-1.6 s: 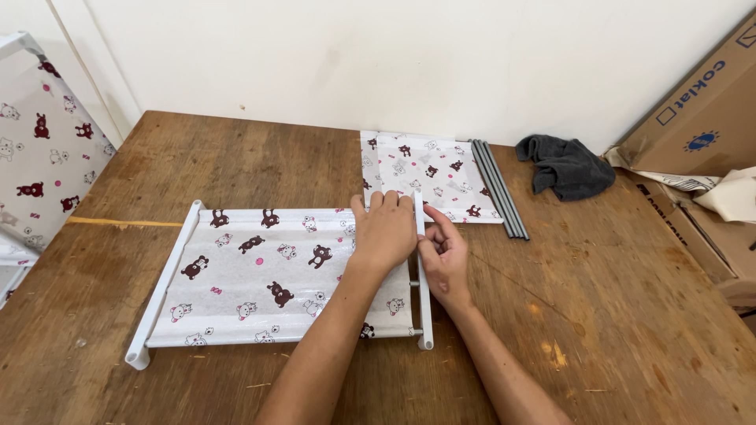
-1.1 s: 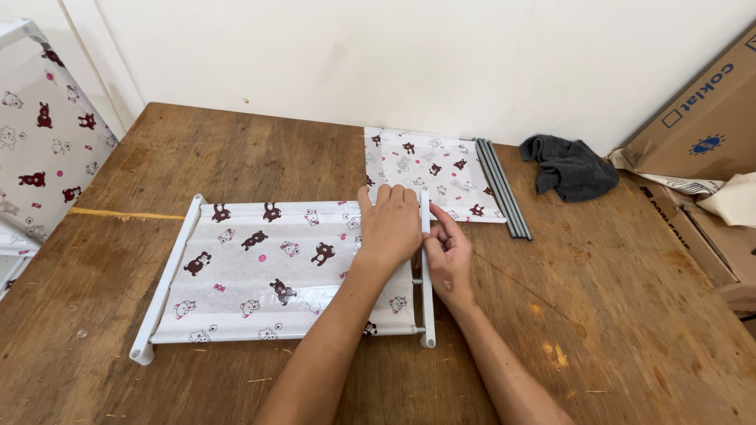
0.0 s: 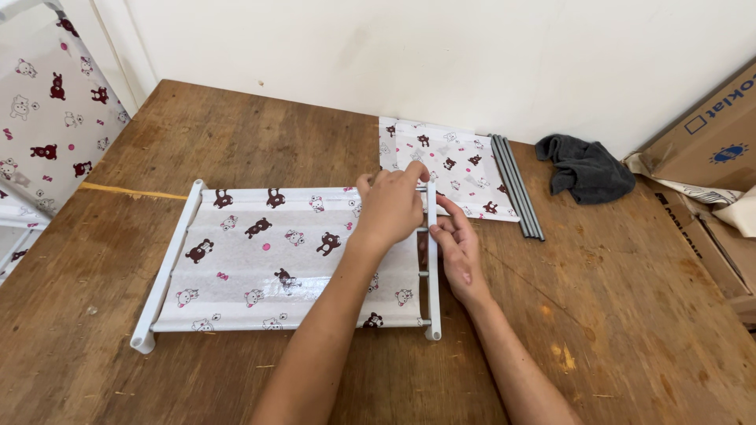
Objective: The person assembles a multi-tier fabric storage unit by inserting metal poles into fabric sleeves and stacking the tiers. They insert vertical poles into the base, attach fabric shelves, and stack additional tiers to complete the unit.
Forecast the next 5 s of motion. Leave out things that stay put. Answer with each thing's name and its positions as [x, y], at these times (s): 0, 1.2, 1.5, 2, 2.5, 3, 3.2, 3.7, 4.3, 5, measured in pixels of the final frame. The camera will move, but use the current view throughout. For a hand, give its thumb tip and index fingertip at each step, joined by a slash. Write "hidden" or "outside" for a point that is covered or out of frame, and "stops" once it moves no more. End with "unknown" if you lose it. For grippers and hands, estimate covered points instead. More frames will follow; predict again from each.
bear-print fabric shelf with white end rails: [291, 260] [289, 261] [291, 261] [290, 261] [287, 265] [342, 251] [351, 244] [351, 245] [341, 243] [351, 239]
left hand: [413, 194]/[420, 181] [411, 193]/[420, 195] [411, 193]/[419, 191] [416, 191]/[416, 180] [414, 193]/[415, 179] [260, 148]/[248, 130] [243, 187]/[233, 179] [244, 189]/[240, 175] [217, 183]/[235, 166] [244, 208]/[238, 181]
right hand: [434, 229]/[433, 199] [425, 223]/[433, 198] [422, 223]/[431, 198] [427, 223]/[431, 199] [424, 227]/[429, 200] [452, 222]/[456, 199] [458, 217]/[460, 194] [452, 220]/[462, 189] [508, 209]/[476, 193] [449, 228]/[464, 202]

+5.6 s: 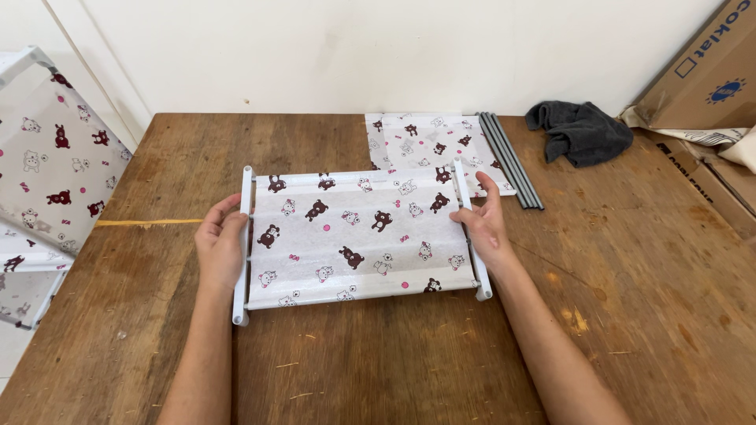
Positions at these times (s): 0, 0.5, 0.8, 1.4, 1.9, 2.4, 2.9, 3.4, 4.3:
bear-print fabric shelf with white end rails: [360, 236] [360, 236] [358, 237] [358, 238] [347, 238] [352, 250] [379, 189] [384, 183] [385, 173]
bear-print fabric side panel: [430, 144] [430, 144] [430, 144] [430, 144] [425, 147] [418, 118] [311, 193] [323, 169] [323, 169]
left hand: [242, 215]/[241, 197] [240, 214]/[242, 199] [243, 216]/[245, 201] [252, 230]/[235, 203] [239, 231]/[229, 206] [243, 231]/[238, 209] [248, 228]/[240, 208] [278, 230]/[257, 198] [253, 219]/[246, 215]
right hand: [455, 216]/[479, 174] [466, 201]/[459, 188] [463, 205]/[458, 194] [474, 204]/[477, 187] [465, 202]/[465, 176] [465, 134]/[462, 132] [362, 241]/[351, 225] [504, 173]/[528, 161] [503, 197]/[516, 213]

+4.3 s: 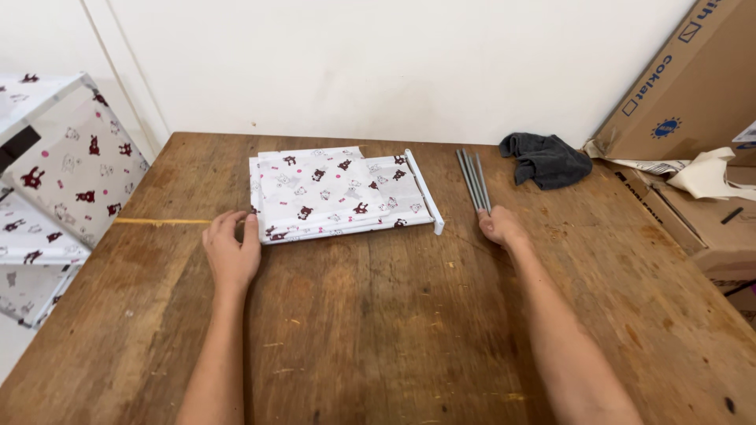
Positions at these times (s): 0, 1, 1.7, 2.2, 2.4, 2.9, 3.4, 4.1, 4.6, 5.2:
gray metal pole: [469, 183] [123, 117] outside outside outside outside outside stops
gray metal pole: [475, 183] [154, 131] outside outside outside outside outside outside outside outside
gray metal pole: [480, 183] [441, 169] stops
gray metal pole: [484, 183] [473, 166] stops
left hand: [252, 218]/[245, 215] [209, 177]/[217, 181] outside outside outside outside outside/[4, 83] outside/[16, 92] outside/[15, 89] outside
right hand: [482, 212]/[494, 228] [232, 198]/[236, 221] [16, 18]/[22, 59] outside outside outside outside outside/[23, 9] [38, 26]/[77, 34] outside/[19, 139]

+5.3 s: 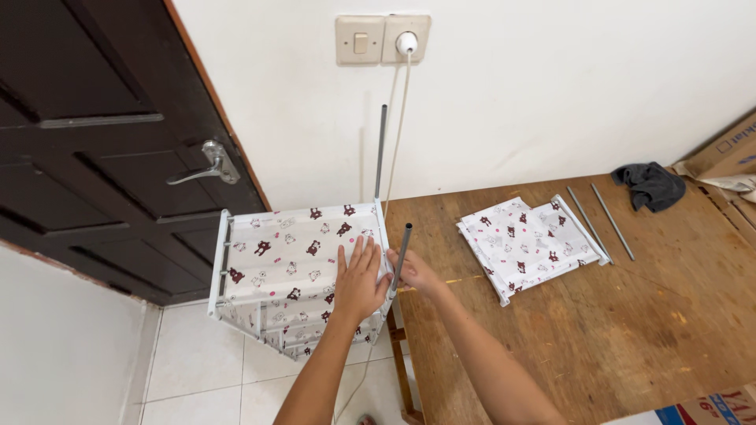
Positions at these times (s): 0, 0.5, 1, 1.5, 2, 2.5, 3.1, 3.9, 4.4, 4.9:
bear-print fabric side panel: [506, 243] [506, 243] [506, 243] [506, 243] [506, 243] [506, 243] [502, 238] [514, 218] [510, 205] [591, 213]
gray metal pole: [400, 257] [400, 257] [400, 257] [402, 283] [405, 263] stops
left hand: [387, 272]/[377, 245] [250, 264]/[219, 255] [260, 265]/[228, 254] [259, 267]/[227, 256] [326, 249]/[317, 227] [558, 258]/[549, 238] [502, 272]/[476, 256] [497, 222]/[494, 219] [504, 210]/[486, 188] [537, 202]/[540, 198]
right hand: [388, 252]/[393, 270] [385, 245]/[396, 272] [423, 218]/[403, 223] [418, 198]/[418, 235] [471, 202]/[434, 223] [568, 255]/[560, 260] [556, 261]/[567, 251] [542, 267]/[552, 231] [553, 226]/[537, 232] [638, 234]/[634, 219]

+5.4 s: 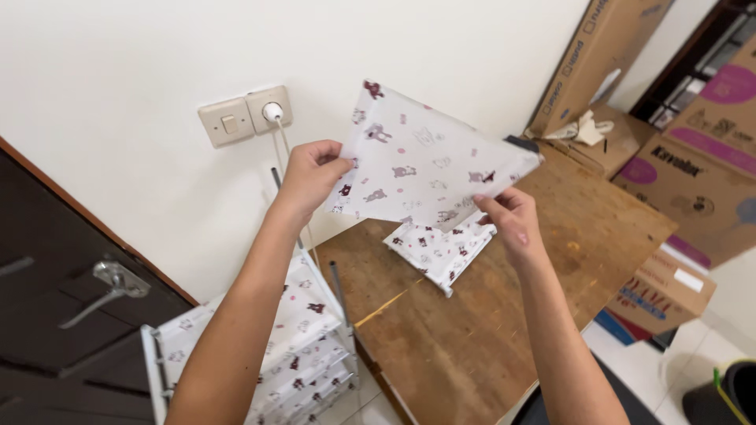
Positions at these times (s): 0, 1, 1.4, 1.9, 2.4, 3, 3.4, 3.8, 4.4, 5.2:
bear-print fabric side panel: [423, 165] [340, 134] [353, 130] [320, 142] [310, 144] [338, 137] [315, 168] [336, 136] [345, 143] [337, 141]
gray metal pole: [276, 179] [276, 179] [276, 179] [276, 179] [276, 179] [276, 179] [276, 179] [276, 179] [290, 208] [289, 208]
left hand: [350, 163]/[354, 161] [321, 187]/[282, 157] [292, 136]/[299, 124] [264, 142]/[275, 138] [260, 146]/[273, 136] [299, 129]/[309, 125] [304, 139]/[314, 134] [293, 144]/[301, 139] [282, 175]/[288, 164] [284, 169]/[291, 163]
right hand: [479, 198]/[474, 197] [415, 164]/[417, 159] [387, 195]/[386, 200] [349, 206]/[354, 208] [331, 224]/[339, 222] [328, 182]/[371, 147] [255, 128]/[260, 112] [282, 139]/[281, 128] [307, 131]/[301, 136] [296, 143]/[291, 139]

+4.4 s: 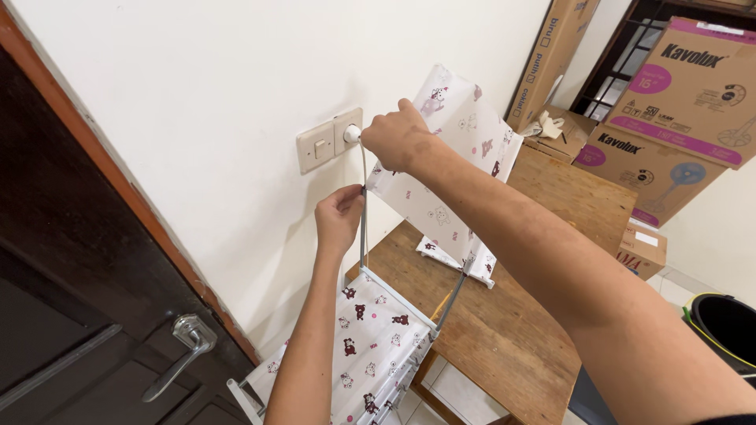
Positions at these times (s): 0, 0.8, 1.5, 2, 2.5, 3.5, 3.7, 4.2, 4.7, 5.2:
bear-print fabric side panel: [455, 153] [449, 152] [449, 153] [449, 152] [424, 184] [409, 271] [408, 274] [485, 311] [485, 311] hidden
left hand: [360, 198]/[358, 187] [359, 192]/[361, 186] [359, 197]/[360, 186] [359, 197]/[362, 194] [360, 202]/[359, 188] [358, 264]/[359, 257] [360, 265]/[359, 260] [493, 219]/[490, 198] [539, 229]/[530, 224] [519, 209]/[514, 210]
right hand: [392, 151]/[386, 156] [382, 164]/[377, 161] [374, 168]/[372, 174] [352, 172]/[348, 169] [490, 232]/[498, 212] [441, 324]/[446, 327] [440, 326]/[445, 328] [498, 277]/[483, 283] [556, 237]/[552, 241] [531, 209]/[531, 210]

